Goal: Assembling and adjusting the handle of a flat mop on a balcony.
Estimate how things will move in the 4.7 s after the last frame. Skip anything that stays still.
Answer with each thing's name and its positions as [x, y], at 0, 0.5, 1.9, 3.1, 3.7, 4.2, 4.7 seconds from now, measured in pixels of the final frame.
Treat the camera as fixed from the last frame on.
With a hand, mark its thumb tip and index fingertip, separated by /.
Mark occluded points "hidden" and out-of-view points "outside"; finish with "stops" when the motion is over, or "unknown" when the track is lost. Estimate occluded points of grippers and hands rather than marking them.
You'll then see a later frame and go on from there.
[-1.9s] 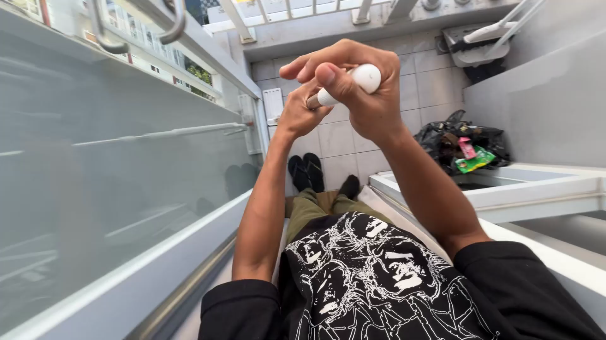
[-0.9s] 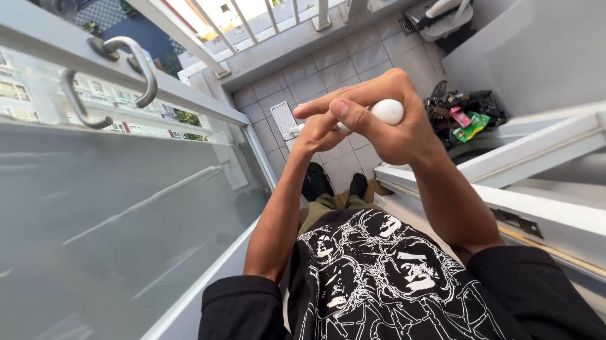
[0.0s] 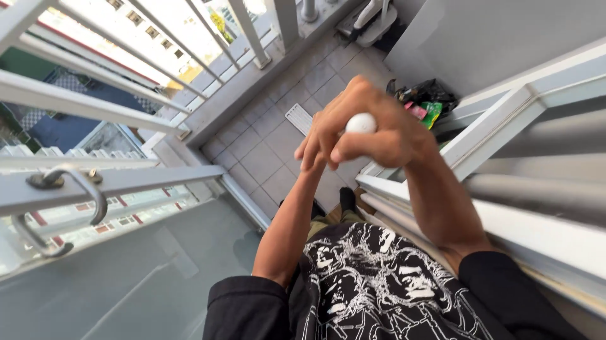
white flat mop: [327, 127] [345, 105] [247, 183] [249, 146] [322, 79] [339, 101] [347, 127]
left hand: [352, 140]/[355, 121] [355, 99]/[356, 105] [272, 157]/[269, 153] [278, 126]/[274, 129] [329, 88]/[333, 79] [344, 94]/[339, 89] [352, 119]/[353, 113]
right hand: [345, 158]/[337, 160] [342, 167]/[325, 170] [237, 220]/[265, 228] [238, 150]/[237, 177] [290, 119]/[278, 131] [320, 138]/[312, 150] [346, 172]/[351, 184]

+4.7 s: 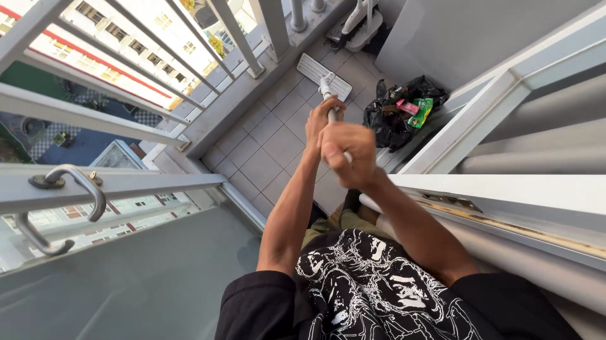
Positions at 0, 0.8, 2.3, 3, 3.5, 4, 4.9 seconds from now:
white flat mop: [332, 114] [234, 172] [326, 92] [348, 129] [344, 139] [352, 154] [365, 239]
left hand: [340, 111]/[341, 106] [251, 165]/[252, 161] [335, 98]/[338, 97] [354, 136]/[354, 130] [350, 138]/[348, 134] [364, 147]/[357, 144] [364, 206]/[359, 203]
right hand: [328, 146]/[335, 161] [224, 179]/[238, 181] [292, 136]/[301, 141] [341, 186]/[354, 193] [342, 209]/[350, 206] [373, 215]/[379, 216] outside/[420, 330]

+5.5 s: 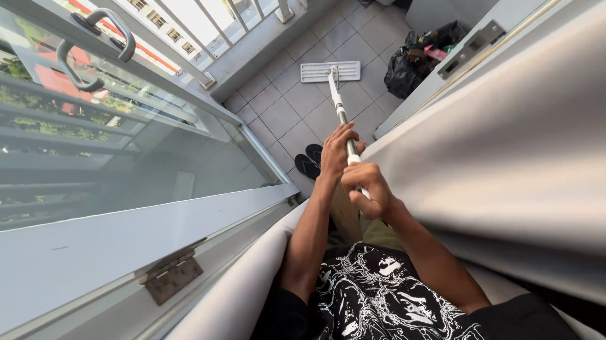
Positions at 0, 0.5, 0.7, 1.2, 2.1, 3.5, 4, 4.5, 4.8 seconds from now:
white flat mop: [343, 118] [336, 154] [340, 144] [343, 102] [336, 113] [347, 108] [340, 110] [338, 92] [344, 76]
left hand: [364, 144]/[357, 138] [358, 178]/[360, 174] [362, 166]/[362, 164] [353, 121]/[352, 118] [350, 141]/[351, 139] [372, 121]/[366, 127] [359, 122]/[356, 127] [351, 117]/[342, 103] [353, 120]/[333, 91]
right hand: [354, 197]/[360, 192] [335, 252]/[344, 242] [340, 232]/[350, 224] [329, 160]/[334, 156] [329, 157]/[330, 161] [352, 145]/[352, 141] [340, 150]/[341, 138] [328, 141]/[328, 135] [337, 119]/[336, 98]

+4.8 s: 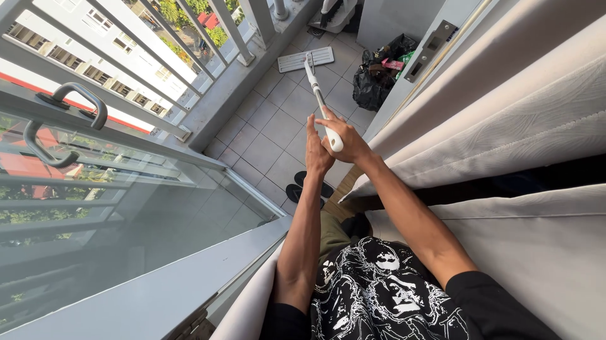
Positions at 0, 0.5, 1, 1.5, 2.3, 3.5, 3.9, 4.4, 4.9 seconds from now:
white flat mop: [320, 99] [326, 110] [323, 120] [319, 94] [332, 116] [318, 93] [326, 112] [325, 120] [318, 97]
left hand: [338, 138]/[312, 115] [343, 145]/[336, 111] [392, 168]/[397, 124] [350, 130]/[364, 121] [386, 134]/[395, 128] [352, 108]/[356, 107] [369, 131]/[370, 131] [367, 139]/[376, 135] [360, 124]/[360, 105]
right hand: [324, 140]/[317, 121] [337, 146]/[334, 138] [331, 160]/[329, 147] [326, 136]/[326, 116] [356, 137]/[346, 131] [335, 126]/[341, 118] [344, 143]/[351, 136] [345, 143]/[349, 145] [335, 129]/[339, 122]

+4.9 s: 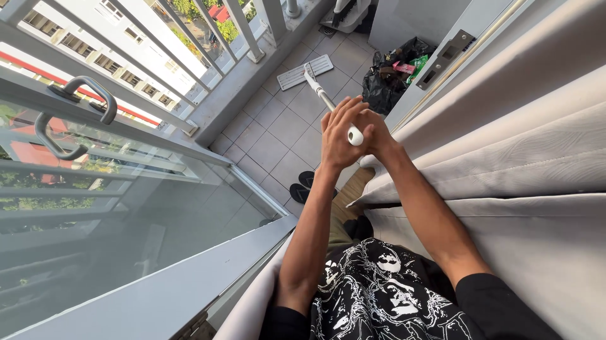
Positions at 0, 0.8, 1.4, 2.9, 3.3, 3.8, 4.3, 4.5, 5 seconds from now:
white flat mop: [327, 100] [328, 124] [317, 111] [318, 108] [319, 100] [325, 121] [320, 128] [318, 123] [319, 101]
left hand: [369, 130]/[369, 111] [371, 147]/[368, 140] [347, 138]/[352, 127] [356, 131]/[358, 119] [354, 127]/[356, 114] [361, 157]/[362, 146] [354, 162]/[355, 145] [349, 155]/[352, 141] [348, 131]/[352, 120]
right hand: [343, 132]/[346, 126] [344, 153]/[355, 150] [328, 150]/[335, 144] [334, 140]/[345, 137] [334, 131]/[341, 125] [344, 151]/[347, 147] [335, 166]/[345, 161] [332, 161]/[341, 156] [330, 136]/[338, 131]

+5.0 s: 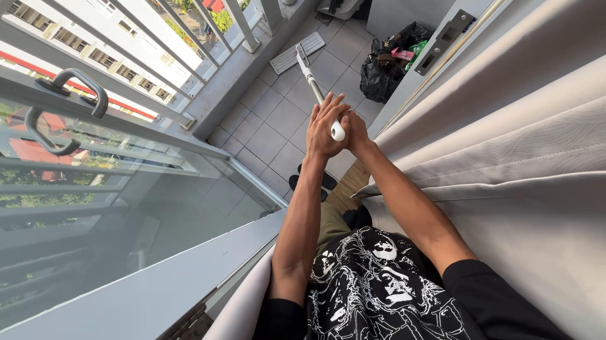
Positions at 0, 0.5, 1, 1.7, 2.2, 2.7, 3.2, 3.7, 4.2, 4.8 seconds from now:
white flat mop: [315, 90] [327, 105] [336, 108] [325, 94] [336, 110] [328, 107] [329, 105] [326, 103] [325, 97] [326, 104]
left hand: [345, 120]/[349, 108] [361, 136]/[357, 123] [378, 144]/[377, 128] [350, 131]/[349, 119] [375, 145]/[372, 129] [362, 145]/[363, 129] [357, 155]/[359, 138] [369, 134]/[365, 118] [363, 128]/[360, 116] [358, 150]/[357, 138]
right hand: [328, 126]/[335, 120] [342, 134]/[353, 136] [351, 148]/[360, 146] [337, 132]/[343, 135] [354, 146]/[362, 143] [336, 143]/[343, 141] [344, 147]/[348, 144] [346, 137]/[356, 125] [341, 133]/[349, 129] [341, 144]/[343, 134]

